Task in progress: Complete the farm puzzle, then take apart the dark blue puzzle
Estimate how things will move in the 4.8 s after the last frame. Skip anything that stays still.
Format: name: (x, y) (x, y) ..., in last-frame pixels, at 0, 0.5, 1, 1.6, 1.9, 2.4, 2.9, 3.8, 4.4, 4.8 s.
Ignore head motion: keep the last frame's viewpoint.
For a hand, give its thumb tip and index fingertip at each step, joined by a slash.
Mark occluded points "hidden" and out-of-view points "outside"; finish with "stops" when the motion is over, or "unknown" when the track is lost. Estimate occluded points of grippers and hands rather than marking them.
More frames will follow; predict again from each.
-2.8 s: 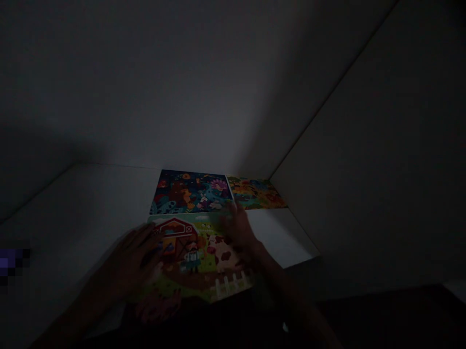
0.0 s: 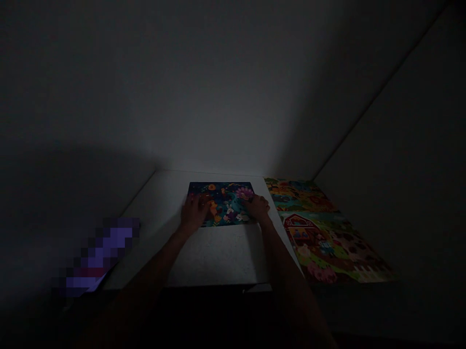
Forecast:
red and purple puzzle pieces: hidden hidden hidden (179, 190) (170, 195) (175, 194) stops
teal corner puzzle pieces: hidden hidden hidden hidden hidden hidden hidden hidden (178, 213) (164, 206)
teal leaf puzzle pieces: hidden hidden hidden hidden hidden hidden hidden hidden (177, 238) (159, 242)
left hand: (204, 203)/(197, 195) (196, 187)/(197, 192) (202, 188)/(202, 192) (183, 187)/(179, 189) (191, 187)/(188, 187) (197, 212)/(193, 204) unknown
right hand: (243, 198)/(252, 197) (245, 192)/(250, 197) (251, 194)/(255, 196) (254, 189)/(254, 194) (247, 188)/(249, 190) (254, 210)/(260, 210) (251, 212)/(253, 215) (251, 217)/(252, 214) (245, 217)/(246, 215) (240, 197)/(238, 205)

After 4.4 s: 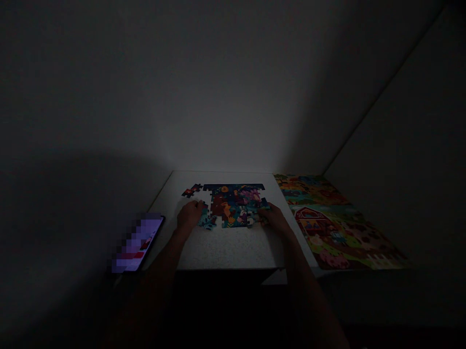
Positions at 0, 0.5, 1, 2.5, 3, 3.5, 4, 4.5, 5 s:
teal corner puzzle pieces: (197, 208) (183, 202) hidden (180, 208) stops
teal leaf puzzle pieces: (208, 222) (193, 224) stops
orange and teal puzzle piece: hidden hidden hidden hidden hidden (221, 217) (211, 223) stops
left hand: (198, 200)/(198, 208) (188, 192)/(188, 199) (202, 205)/(198, 202) (227, 202)/(228, 202) (236, 202)/(232, 203) (221, 201)/(220, 211) (208, 200)/(207, 210) unknown
right hand: (258, 210)/(259, 208) (252, 192)/(250, 200) (259, 195)/(259, 198) (251, 201)/(254, 206) (244, 209)/(244, 210) (258, 206)/(259, 206) (242, 207)/(246, 198) (255, 187)/(262, 188) (255, 183)/(255, 185)

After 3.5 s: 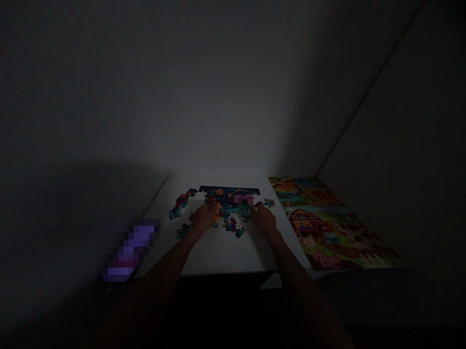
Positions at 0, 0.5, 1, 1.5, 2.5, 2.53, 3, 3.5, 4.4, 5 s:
dark blue jigsaw puzzle: (230, 205) (229, 202) (229, 203) (232, 204) (233, 208) (233, 208) (232, 211) (229, 213) (230, 216) (225, 215)
orange and teal puzzle piece: (215, 220) (205, 227) stops
left hand: (214, 204)/(214, 214) (202, 204)/(201, 214) unknown
right hand: (251, 208)/(253, 208) (236, 210)/(240, 201) (249, 190)/(256, 191) (250, 186)/(250, 188) (241, 197)/(242, 193) (241, 196)/(242, 193) (237, 190)/(239, 183) (234, 201)/(232, 196) (235, 191)/(235, 190) (244, 219)/(248, 205)

